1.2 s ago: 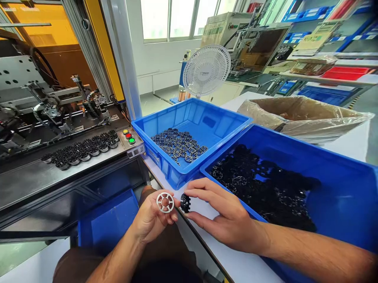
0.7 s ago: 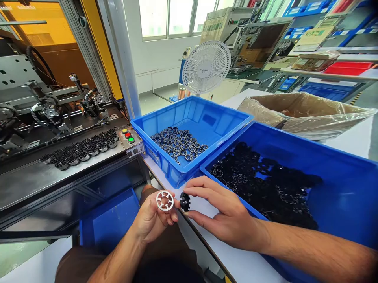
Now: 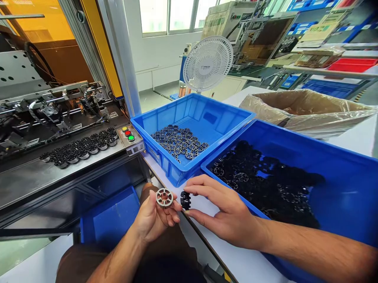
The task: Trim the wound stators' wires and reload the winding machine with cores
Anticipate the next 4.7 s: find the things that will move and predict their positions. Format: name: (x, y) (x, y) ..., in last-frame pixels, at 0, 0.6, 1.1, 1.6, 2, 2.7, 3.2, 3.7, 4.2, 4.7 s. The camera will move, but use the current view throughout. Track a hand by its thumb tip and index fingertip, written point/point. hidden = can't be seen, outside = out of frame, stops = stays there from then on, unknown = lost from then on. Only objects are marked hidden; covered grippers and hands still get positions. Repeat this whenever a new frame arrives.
silver metal stator core: (164, 197) (171, 202) (174, 205) (174, 205) (175, 206) (176, 208) (177, 204) (177, 202) (177, 204) (176, 207)
black plastic insulator cap: (185, 200) (183, 203) (182, 207) (182, 208) (182, 208) (183, 212) (181, 207) (180, 207) (180, 209) (178, 213)
left hand: (153, 190)/(174, 197) (183, 223)/(175, 191) (188, 226)/(177, 195) (188, 224)/(178, 194) (187, 227)/(177, 196) (188, 231)/(180, 197) (178, 217)/(181, 192) (176, 213)/(180, 191) (177, 216)/(181, 193) (174, 215)/(179, 194)
right hand: (188, 209)/(183, 193) (191, 211)/(183, 195) (190, 213)/(182, 201) (189, 212)/(180, 199) (188, 212)/(180, 201) (190, 217)/(181, 204) (182, 207)/(179, 198) (181, 216)/(176, 200) (181, 218)/(175, 201) (180, 216)/(174, 203)

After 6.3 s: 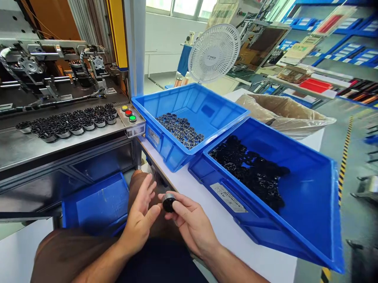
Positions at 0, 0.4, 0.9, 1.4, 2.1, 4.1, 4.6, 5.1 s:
silver metal stator core: (169, 202) (191, 189) (188, 199) (189, 188) (175, 202) (150, 207) (144, 223) (138, 222)
black plastic insulator cap: hidden hidden hidden hidden hidden (207, 220) (151, 224) (146, 222)
left hand: (155, 202)/(149, 176) (156, 195)/(147, 175) (158, 195)/(151, 178) (160, 197)/(154, 180) (173, 201)/(184, 197) (161, 227)/(157, 194) (159, 251)/(149, 209) (155, 247)/(145, 206)
right hand: (173, 202)/(165, 194) (191, 204)/(194, 186) (186, 204)/(183, 194) (190, 203)/(192, 186) (180, 222)/(188, 197) (215, 223)/(210, 215) (161, 219)/(150, 215) (159, 218)/(145, 216)

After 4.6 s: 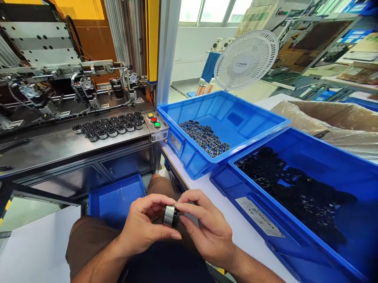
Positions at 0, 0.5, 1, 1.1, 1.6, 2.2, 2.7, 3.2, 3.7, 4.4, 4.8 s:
silver metal stator core: (169, 215) (165, 212) (162, 213) (162, 210) (162, 206) (165, 207) (165, 214) (168, 214) (170, 215) (167, 215) (147, 197)
black plastic insulator cap: (176, 218) (171, 214) (168, 217) (168, 214) (161, 206) (166, 204) (165, 213) (168, 213) (169, 212) (168, 215) (147, 196)
left hand: (182, 242)/(174, 204) (178, 238)/(171, 200) (176, 242)/(170, 201) (176, 235)/(170, 197) (158, 206)/(156, 177) (157, 209)/(164, 192) (157, 225)/(170, 202) (161, 212)/(172, 201) (160, 208)/(176, 203) (159, 205)/(173, 202) (142, 190)/(148, 185)
right hand: (184, 216)/(176, 208) (182, 215)/(172, 207) (180, 218)/(167, 210) (178, 216)/(166, 207) (167, 200)/(159, 198) (169, 215)/(170, 198) (170, 218)/(169, 213) (174, 218)/(175, 208) (173, 218)/(177, 208) (177, 217)/(177, 218) (157, 201)/(156, 202)

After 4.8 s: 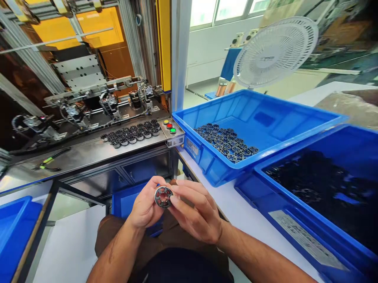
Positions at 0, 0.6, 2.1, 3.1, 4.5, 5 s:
silver metal stator core: (164, 197) (135, 198) (140, 200) (140, 197) stops
black plastic insulator cap: (164, 197) (135, 197) (140, 202) (140, 197) stops
left hand: (159, 190)/(165, 187) (124, 186)/(137, 188) (129, 190)/(142, 192) (129, 186)/(142, 187) stops
right hand: (173, 202)/(172, 202) (148, 205)/(142, 207) (153, 207)/(148, 209) (147, 201)/(146, 203) stops

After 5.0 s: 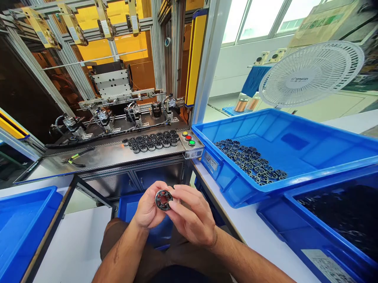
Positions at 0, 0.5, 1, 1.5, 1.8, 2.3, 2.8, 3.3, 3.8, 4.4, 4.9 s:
silver metal stator core: (164, 200) (164, 201) (163, 201) (166, 203) (168, 205) (167, 206) (166, 208) (167, 204) (168, 207) (194, 217) (264, 239)
black plastic insulator cap: (164, 200) (164, 200) (164, 200) (166, 201) (169, 204) (169, 204) (167, 205) (167, 202) (168, 209) (194, 218) (194, 226)
left hand: (153, 189)/(164, 192) (151, 191)/(164, 192) (156, 188)/(167, 193) (161, 189)/(172, 196) (160, 192)/(171, 196) (157, 194)/(171, 197) (154, 200)/(168, 198) (155, 205)/(171, 195) (162, 211)/(172, 192) (193, 214)/(204, 212) (211, 225)/(218, 227)
right hand: (170, 206)/(170, 206) (168, 207)/(170, 206) (169, 209)/(168, 209) (171, 211)/(170, 212) (173, 213)/(174, 212) (172, 213)/(174, 209) (172, 214)/(173, 208) (170, 210)/(173, 208) (171, 212)/(174, 209) (200, 231)/(191, 215) (258, 252)/(260, 235)

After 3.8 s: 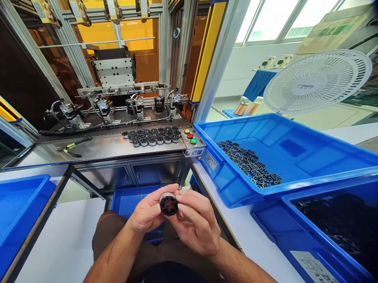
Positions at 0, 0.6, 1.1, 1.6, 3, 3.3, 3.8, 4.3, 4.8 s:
silver metal stator core: (169, 204) (192, 214) (256, 238) (190, 233) (19, 101) outside outside (9, 51) (18, 58)
black plastic insulator cap: (169, 205) (192, 215) (193, 224) (193, 234) (19, 101) outside outside (9, 51) (18, 58)
left hand: (162, 207)/(173, 188) (192, 212)/(202, 209) (207, 223)/(213, 224) (188, 245)/(193, 218) (14, 106)/(17, 101) outside outside outside/(17, 61) (12, 63)/(26, 68)
right hand: (171, 208)/(177, 206) (198, 228)/(190, 212) (249, 250)/(253, 234) (194, 243)/(191, 234) (35, 108)/(16, 85) (7, 69)/outside (10, 52)/outside (15, 57)/(1, 30) (25, 62)/(10, 35)

